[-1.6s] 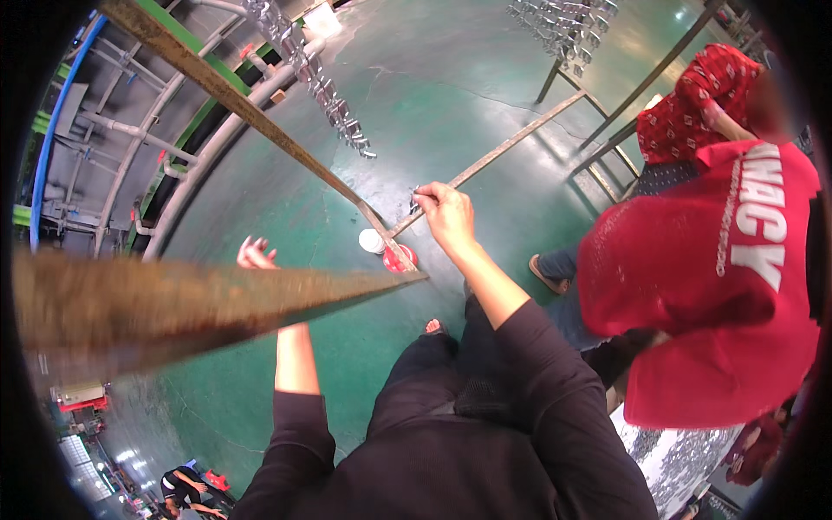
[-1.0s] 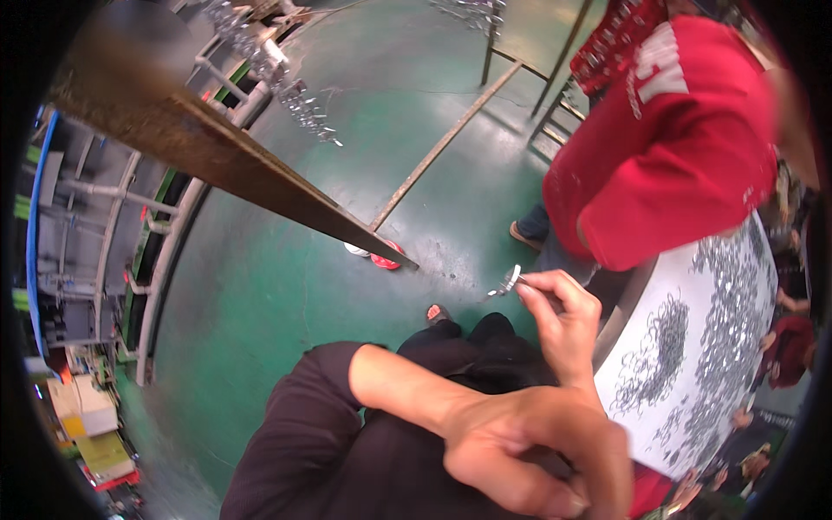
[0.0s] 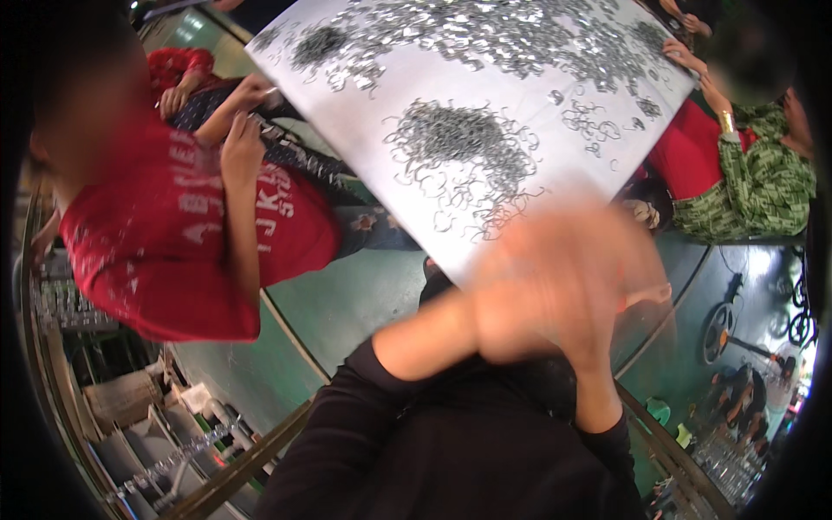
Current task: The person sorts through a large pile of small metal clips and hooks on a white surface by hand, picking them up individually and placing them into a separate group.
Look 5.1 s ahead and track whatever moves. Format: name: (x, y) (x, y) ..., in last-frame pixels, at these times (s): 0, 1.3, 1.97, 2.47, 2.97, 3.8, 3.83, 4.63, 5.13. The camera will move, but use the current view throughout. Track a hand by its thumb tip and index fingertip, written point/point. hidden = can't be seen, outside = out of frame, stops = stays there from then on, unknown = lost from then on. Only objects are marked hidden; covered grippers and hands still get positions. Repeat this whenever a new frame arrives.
chain of metal buckles and hooks: hidden (497, 151) (476, 156) (440, 182) (452, 195) (444, 211) (442, 210) (477, 170) (526, 140)
silver metal buckle: hidden (477, 58) (466, 143) hidden hidden hidden hidden hidden hidden
clump of wire hooks: (468, 134) (468, 134) (468, 134) (447, 131) (477, 98) hidden hidden hidden hidden
dark wire hook: hidden hidden hidden hidden hidden (446, 159) (446, 159) (493, 164) (536, 143)
left hand: (523, 226)/(533, 236) (479, 64)/(470, 59) (464, 150)/(465, 134) (431, 192)/(427, 174) (440, 212)/(440, 193) (433, 224)/(431, 206) (433, 224)/(431, 206) (465, 182)/(462, 167) (494, 100)/(492, 98)
right hand: (541, 283)/(544, 278) (499, 153)/(506, 154) (474, 164)/(481, 164) (452, 149)/(443, 124) (473, 102)/(466, 94) (449, 157)/(447, 153) (450, 158)/(450, 154) (494, 170)/(495, 175) (535, 149)/(540, 151)

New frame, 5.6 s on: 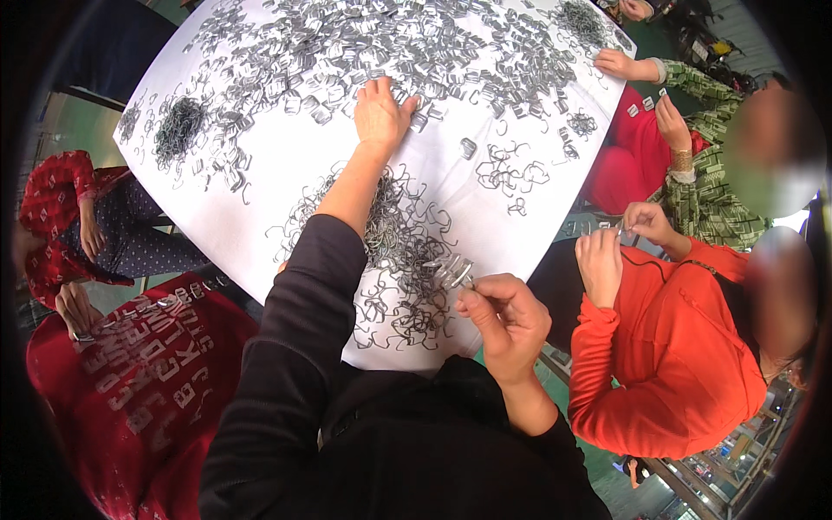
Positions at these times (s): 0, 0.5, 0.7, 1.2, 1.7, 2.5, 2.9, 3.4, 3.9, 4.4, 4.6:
chain of metal buckles and hooks: (452, 272) (440, 292) (420, 300) (358, 323) (231, 317) (281, 300) (374, 269) (432, 235) (427, 250) (386, 265) (348, 281)
silver metal buckle: hidden (396, 139) (404, 244) (351, 306) (222, 312) (276, 296) hidden hidden hidden hidden hidden
dark wire hook: hidden hidden hidden hidden hidden (356, 281) (401, 257) (452, 226) (456, 249) hidden hidden
silver metal buckle: hidden hidden hidden hidden hidden hidden hidden hidden hidden (372, 220) (340, 254)
left hand: (411, 102)/(389, 82) (397, 134)/(390, 135) (396, 261)/(393, 236) (345, 318)/(338, 301) (227, 322)/(212, 311) (279, 309)/(269, 292) (363, 280)/(367, 259) (405, 233)/(416, 210) (406, 104)/(399, 102) (363, 238)/(368, 195) (329, 270)/(331, 240)
right hand: (465, 294)/(471, 291) (444, 301)/(452, 301) (422, 307)/(431, 304) (367, 322)/(374, 311) (357, 269)/(362, 261) (358, 285)/(358, 283) (399, 280)/(402, 276) (448, 249)/(452, 243) (448, 270)/(452, 266) (395, 267)/(400, 263) (354, 280)/(363, 277)

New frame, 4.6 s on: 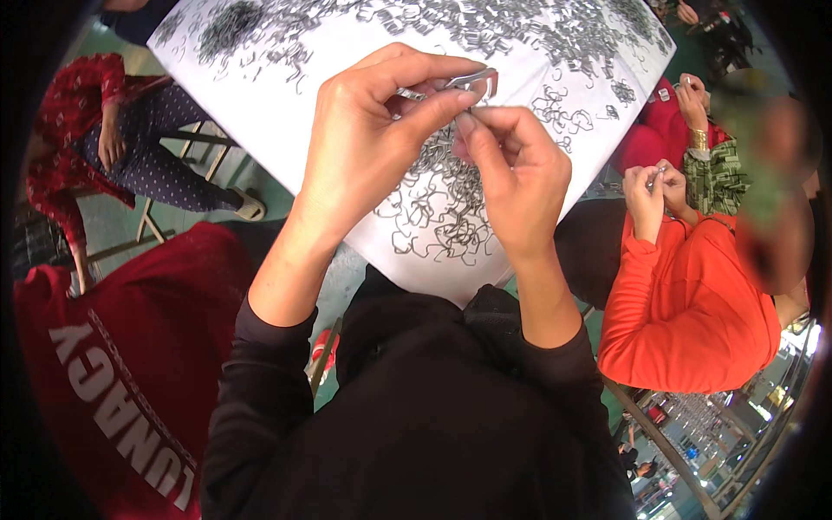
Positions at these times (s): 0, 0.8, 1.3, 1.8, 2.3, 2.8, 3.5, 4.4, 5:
chain of metal buckles and hooks: (462, 120) (269, 161) (259, 166) (249, 174) (270, 166) (371, 119) (522, 79) (469, 73) (271, 151)
silver metal buckle: (471, 84) (249, 128) (236, 138) (225, 143) (257, 133) (366, 113) hidden hidden hidden
dark wire hook: hidden hidden hidden hidden hidden (430, 117) (549, 79) (479, 46) hidden
silver metal buckle: hidden hidden hidden hidden hidden hidden hidden (480, 15) (238, 92)
left hand: (453, 99)/(465, 70) (242, 159)/(234, 129) (231, 166)/(224, 137) (223, 167)/(212, 139) (252, 158)/(245, 126) (363, 136)/(370, 106) (435, 44)/(440, 16) (455, 25)/(451, 10) (182, 150)/(176, 103)
right hand: (464, 124)/(471, 125) (418, 190)/(422, 185) (409, 172)/(403, 167) (404, 183)/(402, 179) (378, 189)/(388, 184) (439, 117)/(449, 111) (566, 100)/(605, 112) (489, 74)/(517, 71) (433, 166)/(421, 162)

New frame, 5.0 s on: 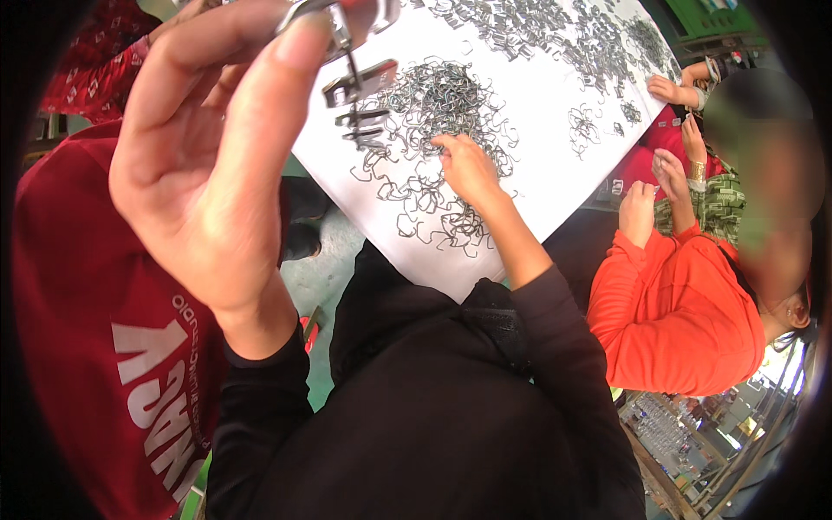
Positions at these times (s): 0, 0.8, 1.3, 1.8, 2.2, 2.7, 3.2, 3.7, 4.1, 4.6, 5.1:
chain of metal buckles and hooks: (358, 81) (271, 264) (275, 333) (338, 323) (342, 338) (375, 288) (380, 273) (378, 278) (361, 308) (353, 298) (352, 289)
silver metal buckle: (341, 16) (242, 271) (260, 348) (339, 319) hidden hidden hidden hidden hidden hidden hidden
dark wire hook: hidden hidden hidden (372, 357) (349, 333) hidden hidden hidden hidden hidden hidden
silver metal buckle: hidden hidden hidden hidden hidden hidden hidden (357, 191) (351, 293) (345, 303) hidden
left hand: (262, 54)/(266, 9) (228, 319)/(200, 284) (248, 380)/(234, 352) (331, 336)/(313, 332) (339, 335)/(326, 332) (419, 75)/(419, 68) (449, 13)/(446, 15) (360, 206)/(348, 169) (349, 306)/(345, 285) (347, 307)/(343, 295) (344, 300)/(341, 286)
right hand: (446, 155)/(434, 149) (441, 150)/(426, 147) (412, 153)/(415, 149) (388, 359)/(404, 329) (362, 350)/(378, 339) (384, 317)/(388, 317) (389, 321)/(385, 307) (384, 298)/(389, 298) (371, 310)/(378, 311) (434, 215)/(438, 213) (437, 195)/(445, 192)

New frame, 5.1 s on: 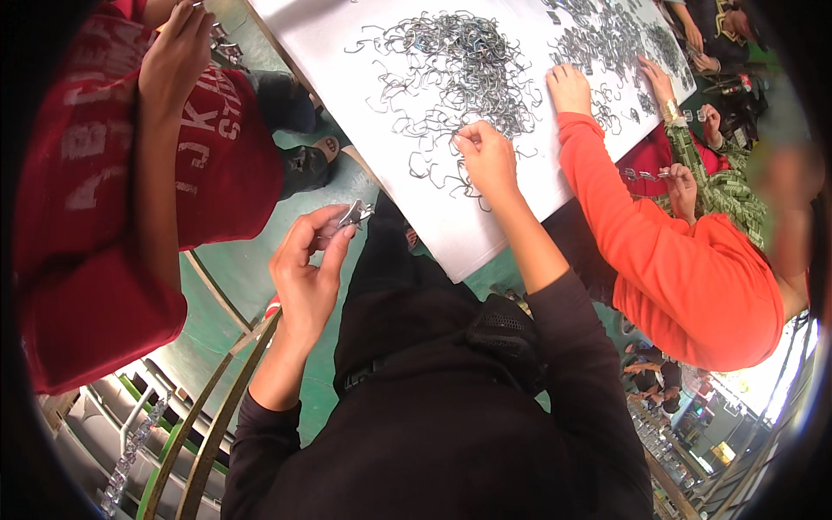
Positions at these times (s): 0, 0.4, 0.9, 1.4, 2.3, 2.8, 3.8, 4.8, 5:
chain of metal buckles and hooks: (354, 216) (362, 222) (388, 199) (404, 179) (394, 208) (377, 226) (360, 191) (357, 185) (355, 184)
dark wire hook: (456, 135) (402, 207) hidden hidden hidden hidden hidden hidden hidden
silver metal buckle: hidden hidden hidden hidden (380, 116) (372, 207) hidden hidden hidden
left hand: (342, 229)/(341, 210) (355, 237)/(353, 214) (365, 124)/(374, 106) outside (384, 130)/(395, 105) (366, 221)/(370, 190) (351, 209)/(355, 184) (346, 207)/(348, 182) (346, 205)/(348, 181)
right hand: (455, 142)/(464, 142) (409, 212)/(419, 189) (409, 219)/(430, 211) (418, 236)/(416, 220) (401, 223)/(415, 217) (385, 228)/(400, 221) (478, 104)/(472, 95) (461, 98)/(453, 97) (438, 91)/(445, 88)

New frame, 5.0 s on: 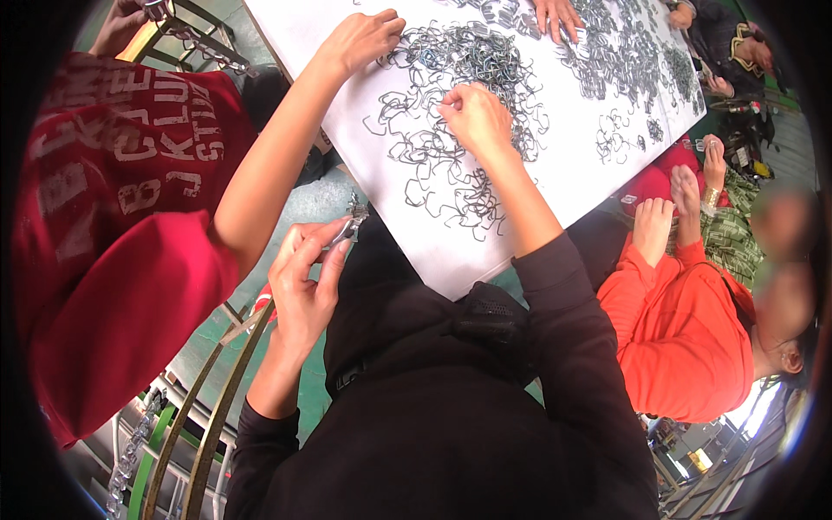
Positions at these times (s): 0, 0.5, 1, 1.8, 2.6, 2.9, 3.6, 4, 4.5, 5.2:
chain of metal buckles and hooks: (351, 222) (353, 232) (367, 258) (417, 239) (418, 243) (400, 248) (378, 238) (372, 244) (385, 250) (401, 239)
dark wire hook: hidden (447, 108) (382, 254) hidden hidden hidden hidden hidden hidden hidden
silver metal buckle: hidden hidden hidden (469, 33) (396, 224) (397, 240) hidden hidden hidden hidden
dark wire hook: hidden hidden hidden hidden hidden hidden hidden (408, 224) (396, 243) hidden
left hand: (342, 243)/(344, 220) (350, 250)/(353, 226) (358, 272)/(364, 246) (471, 37)/(469, 28) (391, 230)/(389, 214) (392, 256)/(393, 238) (374, 267)/(375, 254) (365, 259)/(367, 242) (373, 261)/(374, 241) (472, 10)/(477, 0)
right hand: (443, 109)/(450, 106) (440, 109)/(451, 114) (390, 259)/(399, 243) (429, 275)/(445, 274) (424, 260)/(442, 260) (411, 260)/(426, 259) (442, 123)/(445, 117) (419, 217)/(425, 206) (399, 251)/(414, 247) (413, 281)/(428, 280)

